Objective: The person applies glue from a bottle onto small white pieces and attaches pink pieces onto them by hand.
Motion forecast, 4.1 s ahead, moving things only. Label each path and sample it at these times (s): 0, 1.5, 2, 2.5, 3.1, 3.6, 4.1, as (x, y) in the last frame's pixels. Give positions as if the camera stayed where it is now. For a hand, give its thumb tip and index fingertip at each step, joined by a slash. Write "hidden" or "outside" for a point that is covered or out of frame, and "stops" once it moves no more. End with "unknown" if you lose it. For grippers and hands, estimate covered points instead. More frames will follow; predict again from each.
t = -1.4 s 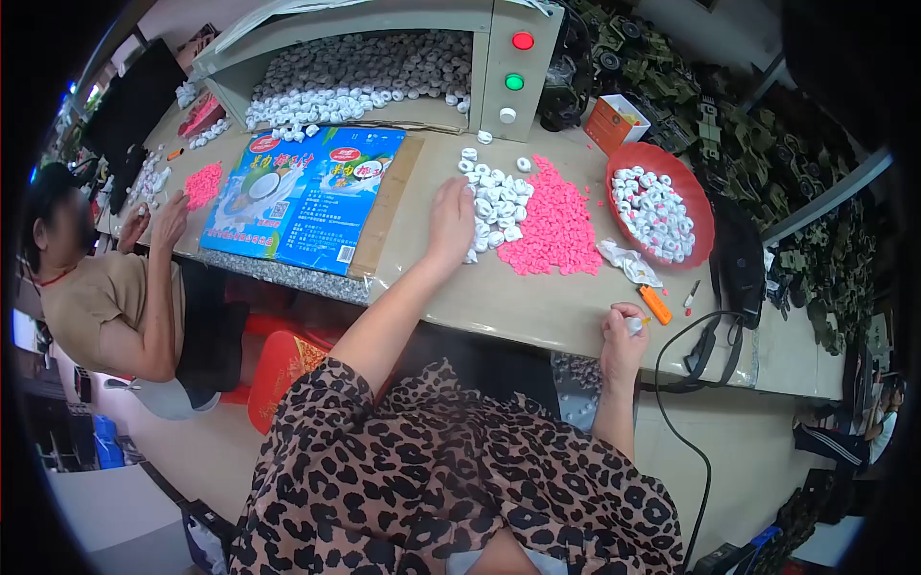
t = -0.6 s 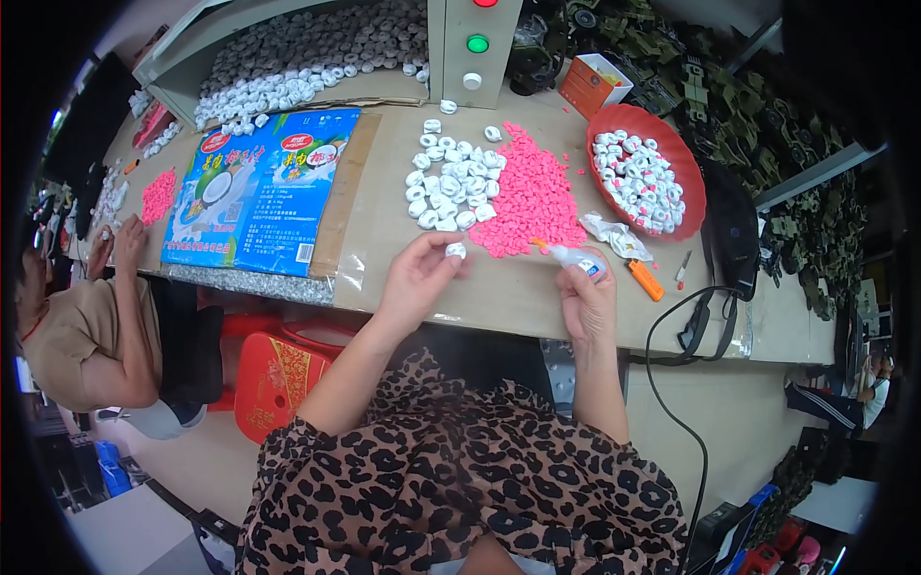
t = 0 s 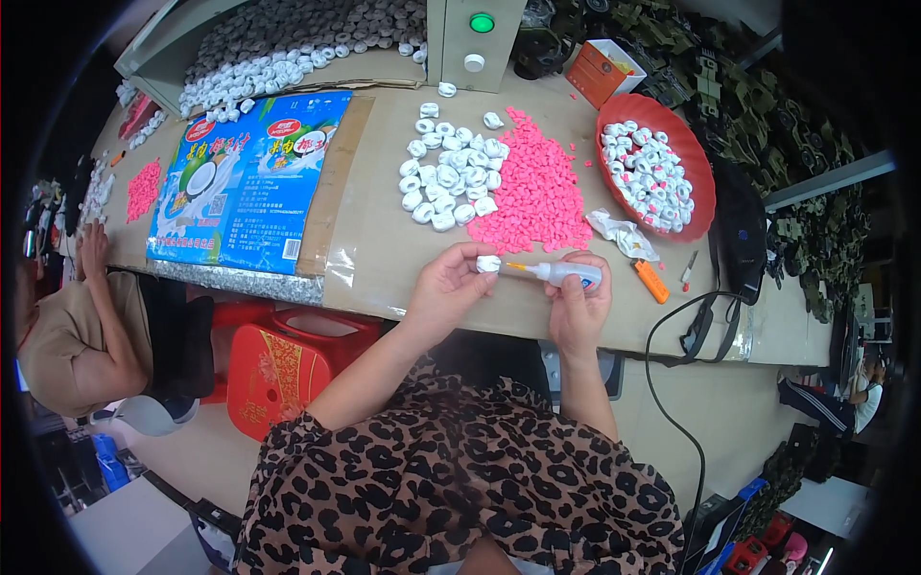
glue bottle with orange nozzle: (567, 273) (556, 284) (555, 285) (553, 289) (556, 288) (561, 287) (614, 257)
right hand: (569, 275)/(574, 262) (552, 289)/(565, 277) (548, 290)/(565, 277) (540, 296)/(564, 281) (548, 292)/(567, 279) (554, 290)/(571, 278) (625, 263)/(611, 247)

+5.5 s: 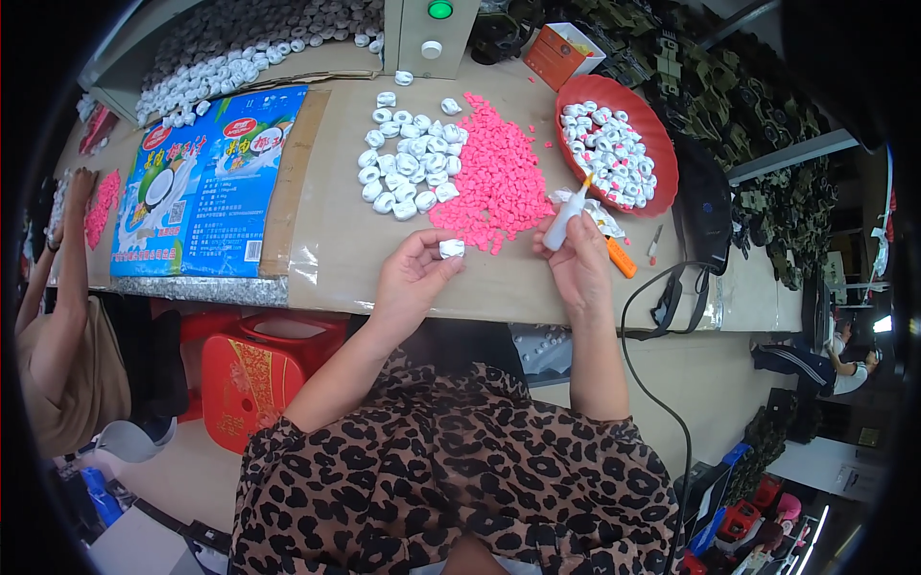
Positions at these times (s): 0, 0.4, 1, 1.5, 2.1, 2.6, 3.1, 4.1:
glue bottle with orange nozzle: (564, 220) (526, 272) (529, 264) (523, 268) (523, 263) (513, 264) (510, 270) (505, 257)
small white plastic piece: (452, 249) (452, 250) (456, 250) (458, 251) (460, 254) (459, 260) (458, 254) (432, 256)
tiny pink piece: hidden hidden hidden hidden (474, 260) (468, 264) (464, 258) (434, 263)
right hand: (575, 221)/(560, 209) (506, 258)/(508, 253) (516, 251)/(517, 244) (512, 261)/(515, 251) (482, 261)/(482, 252) (474, 262)/(477, 254) (474, 263)/(472, 254) (503, 261)/(502, 241)

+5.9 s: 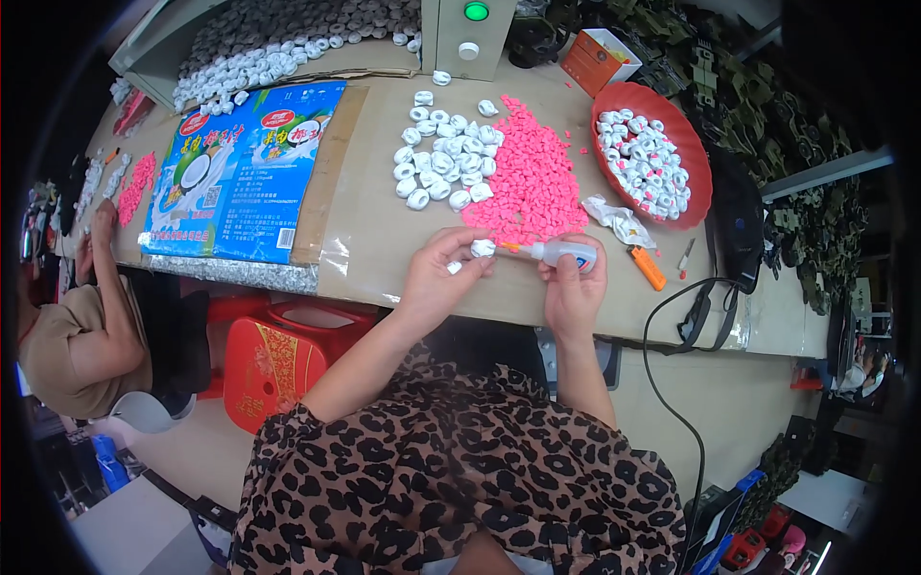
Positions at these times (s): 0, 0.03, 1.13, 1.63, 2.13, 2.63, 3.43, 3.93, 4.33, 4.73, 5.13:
glue bottle with orange nozzle: (563, 254) (561, 256) (550, 265) (550, 266) (550, 266) (550, 267) (590, 251) (557, 257) (547, 260) (572, 256) (586, 278)
right hand: (566, 256)/(569, 242) (563, 259)/(567, 245) (548, 270)/(559, 257) (543, 274)/(560, 258) (541, 273)/(561, 258) (543, 273)/(559, 258) (580, 261)/(593, 238) (548, 256)/(547, 242) (541, 257)/(542, 242) (553, 255)/(556, 244) (566, 274)/(570, 263)

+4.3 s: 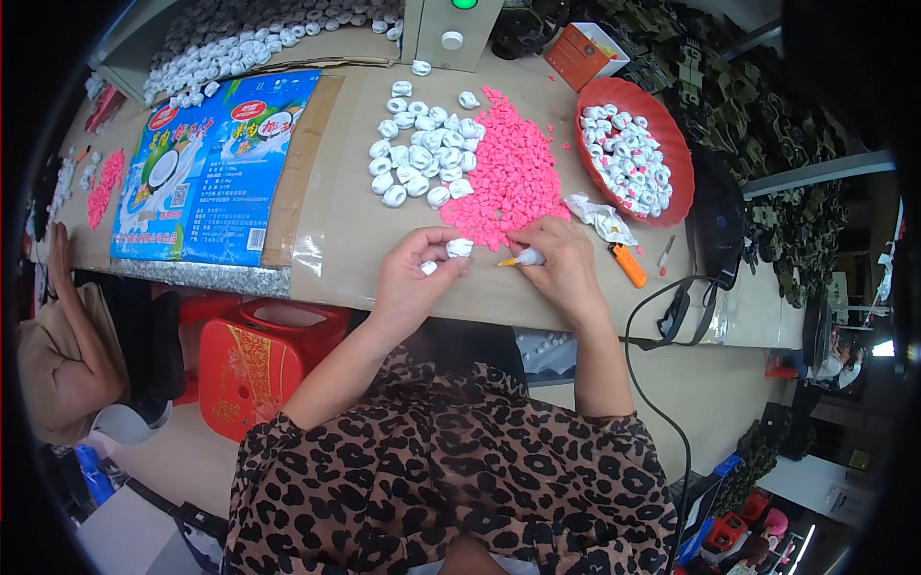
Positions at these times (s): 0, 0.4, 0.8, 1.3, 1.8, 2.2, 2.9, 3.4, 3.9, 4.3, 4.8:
glue bottle with orange nozzle: (528, 257) (554, 253) (567, 275) (551, 266) (548, 269) (520, 262) (513, 264) (511, 266) (535, 247) (558, 243) (543, 248)
small white plastic piece: (429, 266) (429, 265) (429, 266) (429, 266) (431, 266) (433, 273) (428, 267) (432, 268) (405, 216) hidden hidden
small white plastic piece: (460, 246) (461, 246) (461, 247) (462, 248) (467, 250) (469, 258) (463, 252) (463, 254) (439, 197) (435, 221) (430, 249)
small white plastic piece: (439, 196) (439, 196) (439, 196) (439, 196) (439, 196) (439, 196) (439, 196) (439, 196) (445, 210) (450, 222) (456, 237)
tiny pink piece: hidden (522, 258) (522, 258) (514, 261) (507, 264) (477, 264) (469, 260) (468, 265) hidden hidden hidden
right hand: (522, 254)/(523, 239) (534, 252)/(538, 240) (547, 271)/(552, 260) (546, 270)/(540, 259) (513, 274)/(516, 265) (483, 268)/(494, 260) (479, 264)/(480, 255) (479, 265)/(479, 257) (542, 242)/(536, 230) (582, 245)/(565, 223) (549, 250)/(552, 234)

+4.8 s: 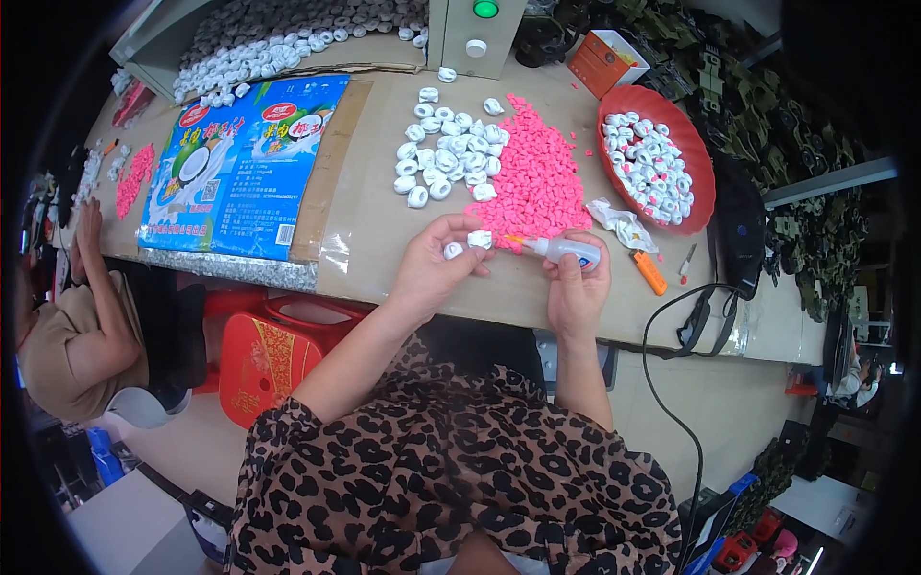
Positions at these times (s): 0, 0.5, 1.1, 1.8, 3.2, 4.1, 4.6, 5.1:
glue bottle with orange nozzle: (564, 252) (552, 265) (549, 265) (550, 267) (596, 257) (558, 260) (559, 265) (537, 256)
right hand: (570, 254)/(573, 239) (546, 271)/(560, 256) (541, 271)/(555, 259) (537, 273)/(560, 256) (577, 265)/(595, 238) (551, 250)/(552, 242) (544, 258)/(547, 250) (502, 264)/(510, 255)

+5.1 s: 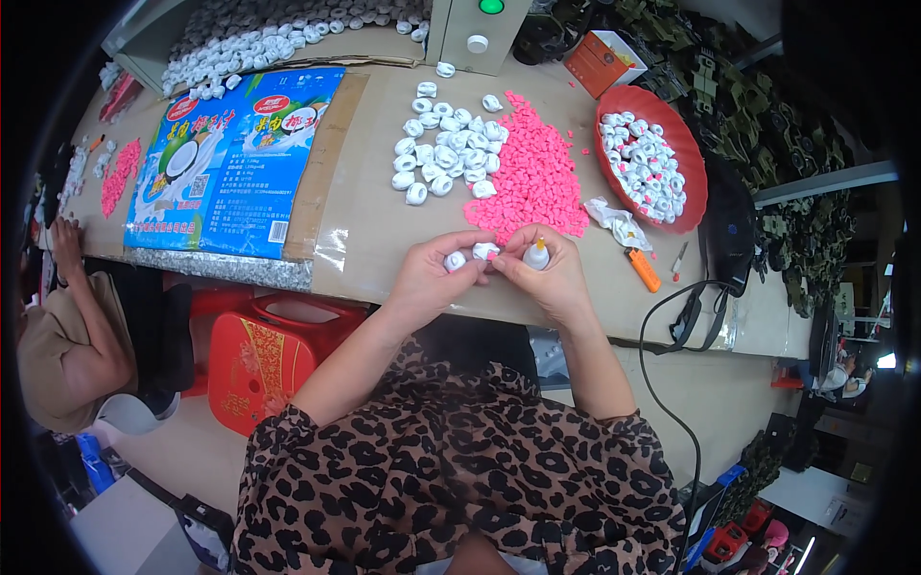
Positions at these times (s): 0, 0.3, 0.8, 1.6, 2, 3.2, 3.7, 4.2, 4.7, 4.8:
glue bottle with orange nozzle: (537, 254) (533, 251) (527, 262) (613, 277) (605, 270) (562, 264) stops
small white plastic piece: (416, 193) (416, 193) (416, 193) (416, 193) hidden (488, 245) stops
left hand: (485, 265)/(493, 238) (483, 269)/(494, 245) (482, 258)/(491, 241) (637, 130)/(647, 140) (482, 186)/(477, 160) (491, 257)/(496, 232) stops
right hand: (502, 262)/(509, 253) (498, 261)/(503, 250) (496, 261)/(495, 251) (606, 284)/(608, 260) (613, 279)/(605, 254) (566, 271)/(570, 253) unknown

